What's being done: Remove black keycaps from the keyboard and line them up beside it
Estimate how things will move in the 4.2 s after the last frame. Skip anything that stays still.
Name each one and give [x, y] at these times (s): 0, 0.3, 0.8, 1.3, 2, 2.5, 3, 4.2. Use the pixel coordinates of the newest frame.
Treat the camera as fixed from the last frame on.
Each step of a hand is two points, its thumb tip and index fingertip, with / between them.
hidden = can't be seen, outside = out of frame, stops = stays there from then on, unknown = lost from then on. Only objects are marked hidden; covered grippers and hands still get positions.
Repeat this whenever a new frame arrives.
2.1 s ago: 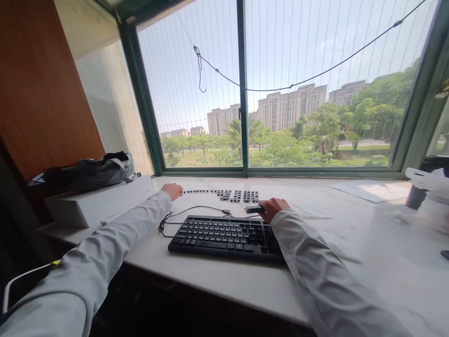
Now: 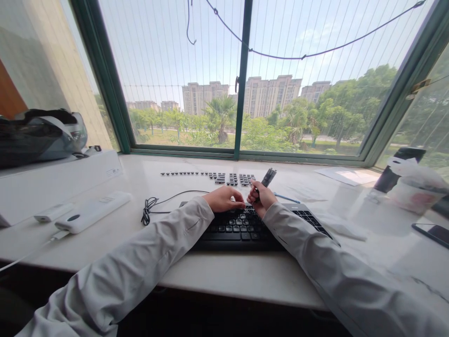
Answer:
black handheld prying tool: [265, 183] [266, 185] [264, 183] [265, 183] [258, 181] [252, 180] [252, 179] hidden
right hand: [251, 181]/[255, 189] [251, 182]/[256, 190] [249, 181]/[255, 190] [250, 183]/[254, 190] [244, 180]/[250, 189] [240, 181]/[246, 192] [240, 182]/[246, 190] unknown

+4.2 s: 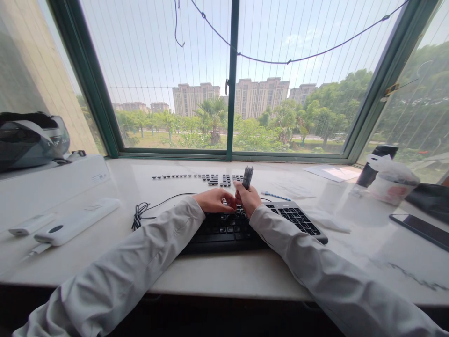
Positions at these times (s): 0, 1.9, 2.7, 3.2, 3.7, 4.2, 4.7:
black handheld prying tool: hidden [252, 181] [244, 185] [242, 189] [255, 180] [269, 172] [240, 191]
black keycap: hidden hidden hidden hidden [236, 193] [223, 178] [191, 176]
left hand: [235, 213]/[235, 211] [240, 209]/[239, 208] [236, 212]/[236, 210] [236, 210]/[234, 209] [243, 199]/[236, 194] [226, 180]/[223, 177] [195, 180]/[192, 179]

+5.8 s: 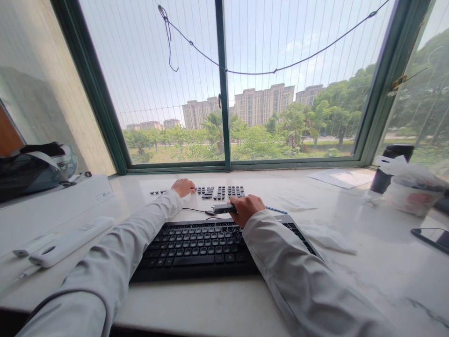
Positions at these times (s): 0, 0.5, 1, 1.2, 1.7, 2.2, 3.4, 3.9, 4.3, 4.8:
black handheld prying tool: [224, 209] [225, 209] [225, 209] [224, 209] [224, 209] [224, 210] [224, 209] [234, 196] [246, 189] [231, 195]
right hand: [230, 207]/[233, 206] [230, 208]/[233, 207] [230, 206]/[233, 207] [230, 207]/[233, 207] [230, 207]/[234, 208] [230, 206]/[233, 208] [230, 207]/[233, 207] [233, 198]/[235, 201] [231, 182]/[237, 195] [216, 193]/[223, 202]

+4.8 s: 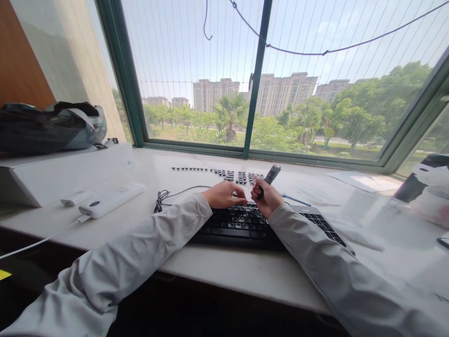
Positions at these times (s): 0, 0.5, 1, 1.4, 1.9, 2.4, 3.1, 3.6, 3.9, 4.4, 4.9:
black handheld prying tool: [268, 180] [265, 180] [258, 178] [258, 181] [256, 182] [256, 187] [272, 177] [274, 176] [275, 175] [236, 203] [237, 202]
black keycap: hidden hidden hidden hidden hidden hidden [245, 197] [225, 181] [217, 177] [205, 175] [205, 169]
left hand: [247, 203]/[245, 204] [243, 204]/[240, 206] [246, 208]/[244, 206] [249, 211]/[246, 208] [248, 210]/[246, 207] [248, 204]/[245, 206] [252, 197]/[251, 201] [233, 186]/[229, 182] [224, 183]/[221, 181] [210, 178]/[208, 175] [208, 173]/[206, 171]
right hand: [253, 175]/[258, 185] [249, 178]/[256, 188] [243, 179]/[248, 190] [246, 181]/[248, 194] [245, 183]/[247, 195] [244, 185]/[245, 195] [259, 174]/[257, 188] unknown

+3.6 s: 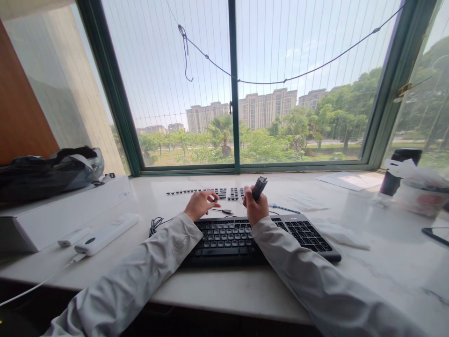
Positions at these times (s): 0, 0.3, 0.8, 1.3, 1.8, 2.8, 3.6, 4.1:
black handheld prying tool: [254, 190] [255, 190] [225, 221] [226, 219] [226, 219] [225, 219] [227, 218] [236, 210]
black keycap: [215, 200] [208, 198] [197, 196] [197, 191] [205, 192] [204, 191] hidden hidden
left hand: [222, 204]/[219, 200] [214, 202]/[212, 200] [202, 198]/[200, 196] [201, 194]/[199, 192] [206, 194]/[206, 193] [206, 192]/[205, 191] [205, 191]/[205, 190] [214, 200]/[213, 198]

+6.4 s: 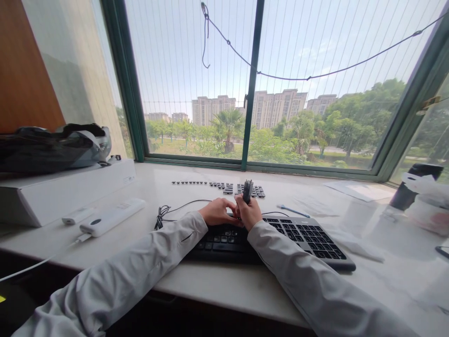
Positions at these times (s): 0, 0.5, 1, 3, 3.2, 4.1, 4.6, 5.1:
black handheld prying tool: [247, 193] [242, 200] [265, 189] [262, 186] [258, 186] [225, 214] stops
black keycap: hidden hidden [241, 208] [199, 194] [197, 191] [207, 184] [207, 184] hidden
left hand: [241, 226]/[239, 220] [238, 221]/[238, 220] [244, 213]/[242, 208] [203, 195]/[202, 196] [202, 191]/[200, 190] [208, 186]/[207, 185] [209, 185]/[208, 184] [213, 183]/[209, 185]
right hand: [235, 195]/[238, 207] [233, 201]/[237, 212] [250, 186]/[253, 198] [251, 186]/[251, 198] [251, 186]/[249, 198] [233, 217]/[234, 211] stops

